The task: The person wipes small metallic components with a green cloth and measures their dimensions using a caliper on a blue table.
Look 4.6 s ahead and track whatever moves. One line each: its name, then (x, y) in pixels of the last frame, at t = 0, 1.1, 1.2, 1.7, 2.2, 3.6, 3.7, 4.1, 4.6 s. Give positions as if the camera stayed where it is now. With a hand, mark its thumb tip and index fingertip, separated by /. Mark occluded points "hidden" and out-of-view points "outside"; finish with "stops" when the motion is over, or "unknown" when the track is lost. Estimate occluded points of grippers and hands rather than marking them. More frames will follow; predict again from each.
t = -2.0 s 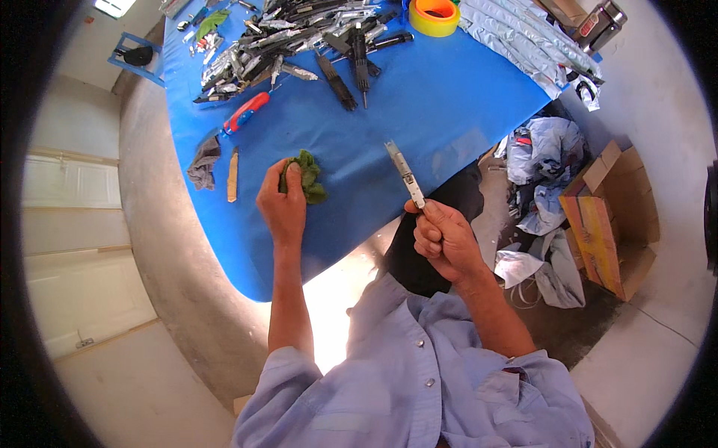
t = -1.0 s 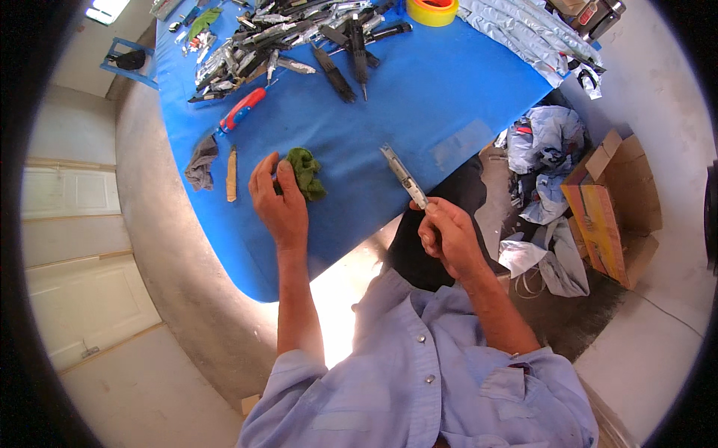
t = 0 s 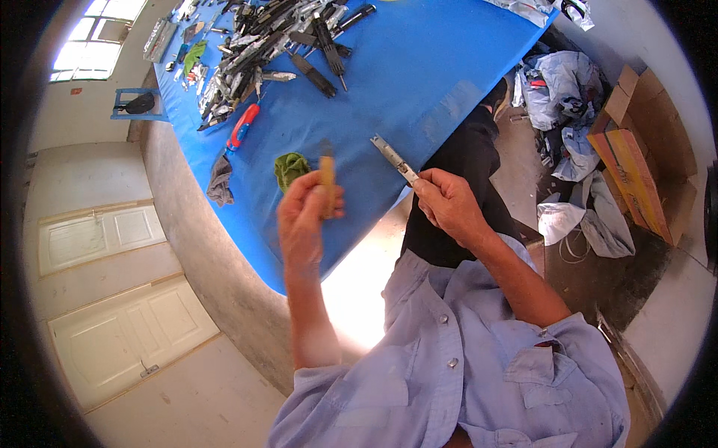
small blade with tan handle: (328, 181) (374, 169) (374, 170) (373, 168) (379, 170) (377, 170) (376, 170) (375, 170) (382, 176)
left hand: (318, 184)/(324, 174) (371, 170)/(368, 168) (371, 170)/(370, 169) stops

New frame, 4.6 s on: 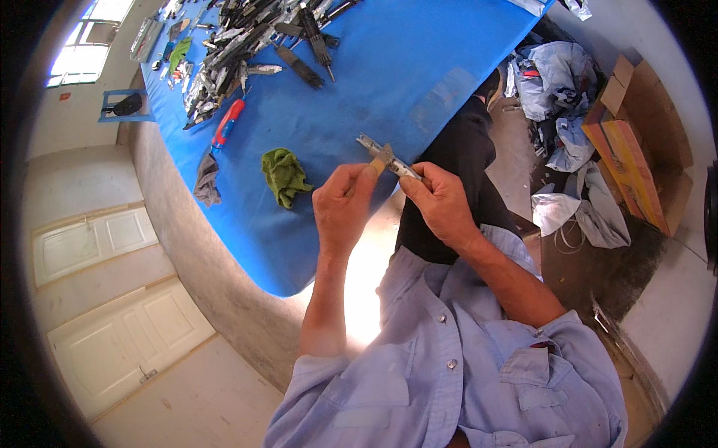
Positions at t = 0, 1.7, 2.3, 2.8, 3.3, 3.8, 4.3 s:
right hand: (402, 181)/(401, 183) (406, 176)/(403, 188) (407, 176)/(404, 188) (408, 174)/(404, 188) stops

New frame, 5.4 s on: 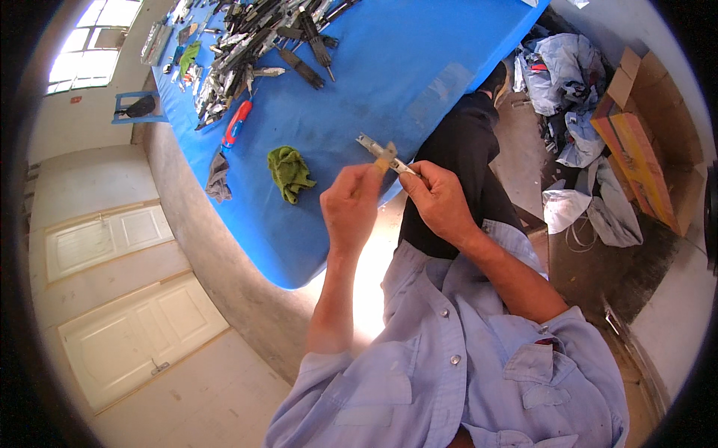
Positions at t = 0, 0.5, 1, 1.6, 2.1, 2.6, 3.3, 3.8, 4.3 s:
green cloth: (289, 172) (289, 172) (289, 172) (289, 172) (289, 172) (289, 172) (333, 163) (370, 136) (391, 165)
slim silver metal component: (389, 159) (391, 160) (388, 155) (389, 156) (391, 152) (393, 153) (390, 158) (392, 159) (403, 177)
small blade with tan handle: (380, 167) (377, 163) (368, 158) (371, 159) (252, 188) (235, 188) stops
left hand: (369, 165)/(370, 168) (364, 161)/(365, 165) (363, 161)/(365, 165) (367, 161)/(367, 166) (249, 188)/(258, 191) (251, 189)/(238, 186) (335, 168)/(327, 150) (365, 132)/(358, 125) (377, 159)/(373, 152)

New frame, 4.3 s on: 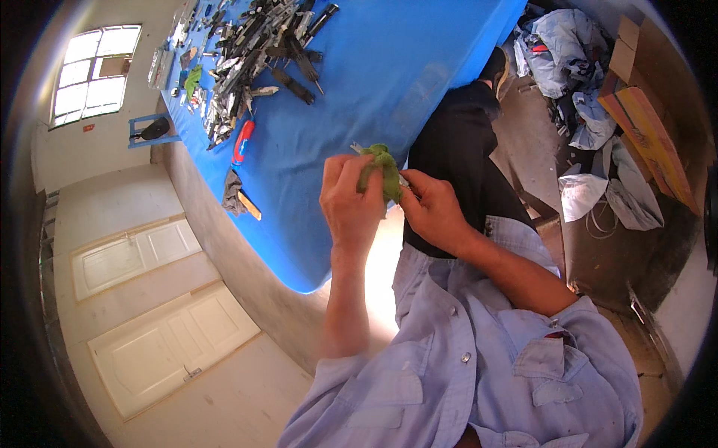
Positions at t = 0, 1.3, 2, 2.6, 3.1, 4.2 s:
green cloth: (381, 170) (346, 151) (368, 183) (384, 190) (321, 204) (287, 177)
slim silver metal component: (399, 179) (378, 175) (381, 186) (366, 180) (377, 179) (458, 172)
left hand: (369, 165)/(365, 160) (339, 152)/(337, 148) (358, 178)/(357, 170) (377, 194)/(375, 185) (296, 198)/(294, 195) (314, 236)/(401, 219)
right hand: (397, 188)/(397, 185) (395, 196)/(397, 181) (390, 199)/(391, 188) (393, 203)/(392, 189) (394, 197)/(394, 184) (492, 202)/(458, 203)

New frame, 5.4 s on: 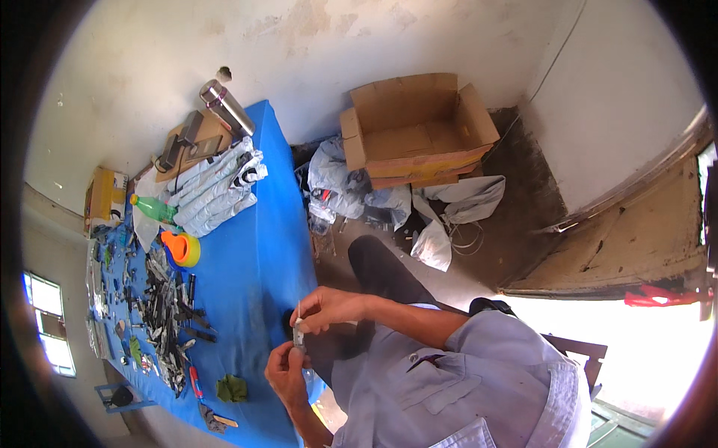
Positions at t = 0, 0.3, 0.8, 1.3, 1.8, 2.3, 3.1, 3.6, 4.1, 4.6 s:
green cloth: (231, 389) (231, 389) (231, 389) (231, 384) (242, 406) (276, 375) (264, 376) (277, 374) (261, 370) (281, 373)
slim silver metal component: (300, 337) (286, 323) (297, 304) (288, 342) (281, 363) (289, 374) (284, 377) (275, 374) (280, 373) (274, 372)
left hand: (296, 348)/(294, 343) (283, 338)/(293, 331) (302, 341)/(298, 338) (234, 387)/(222, 387) (240, 405)/(235, 404) (276, 380)/(271, 377) (263, 380)/(261, 380) (275, 381)/(271, 379) (256, 374)/(257, 374) (278, 377)/(276, 377)
right hand: (302, 329)/(294, 327) (293, 331)/(284, 331) (297, 309)/(294, 309) (293, 346)/(287, 341) (288, 366)/(285, 359) (288, 376)/(294, 377) (287, 373)/(292, 379) (286, 369)/(295, 377) (281, 367)/(289, 379) (285, 364)/(291, 374)

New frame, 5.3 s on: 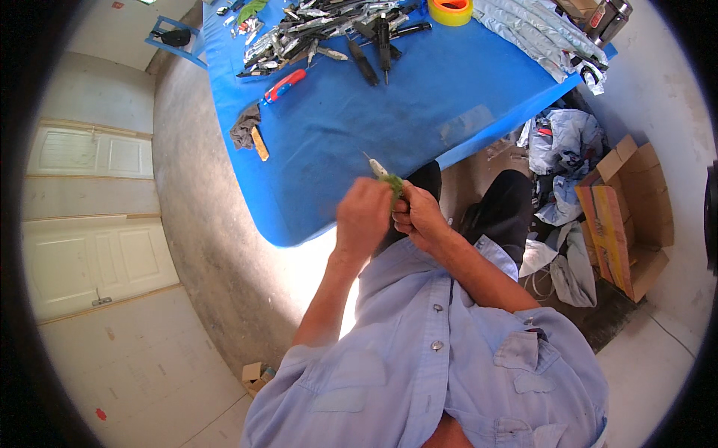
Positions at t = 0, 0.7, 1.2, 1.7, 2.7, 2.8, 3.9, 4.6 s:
green cloth: (393, 186) (377, 162) (362, 162) (331, 177) (333, 180) (333, 180) (319, 178) (319, 178)
slim silver metal component: (381, 174) (392, 181) (389, 183) (394, 184) (394, 182) (394, 181) (432, 217) (436, 227)
small blade with tan handle: (259, 143) (259, 143) (259, 143) (259, 143) (259, 143) (259, 143) (299, 177) (418, 224)
left hand: (383, 188)/(382, 185) (371, 162)/(368, 162) (355, 161)/(352, 159) (323, 170)/(321, 169) (327, 172)/(324, 170) (326, 172)/(323, 169) (299, 182)/(296, 170) (414, 233)/(411, 220)
right hand: (402, 181)/(394, 194) (403, 180)/(392, 199) (404, 182)/(391, 199) (406, 204)/(393, 199) (405, 198)/(397, 197) (406, 198)/(398, 198) (444, 218)/(439, 211) (442, 214)/(426, 219)

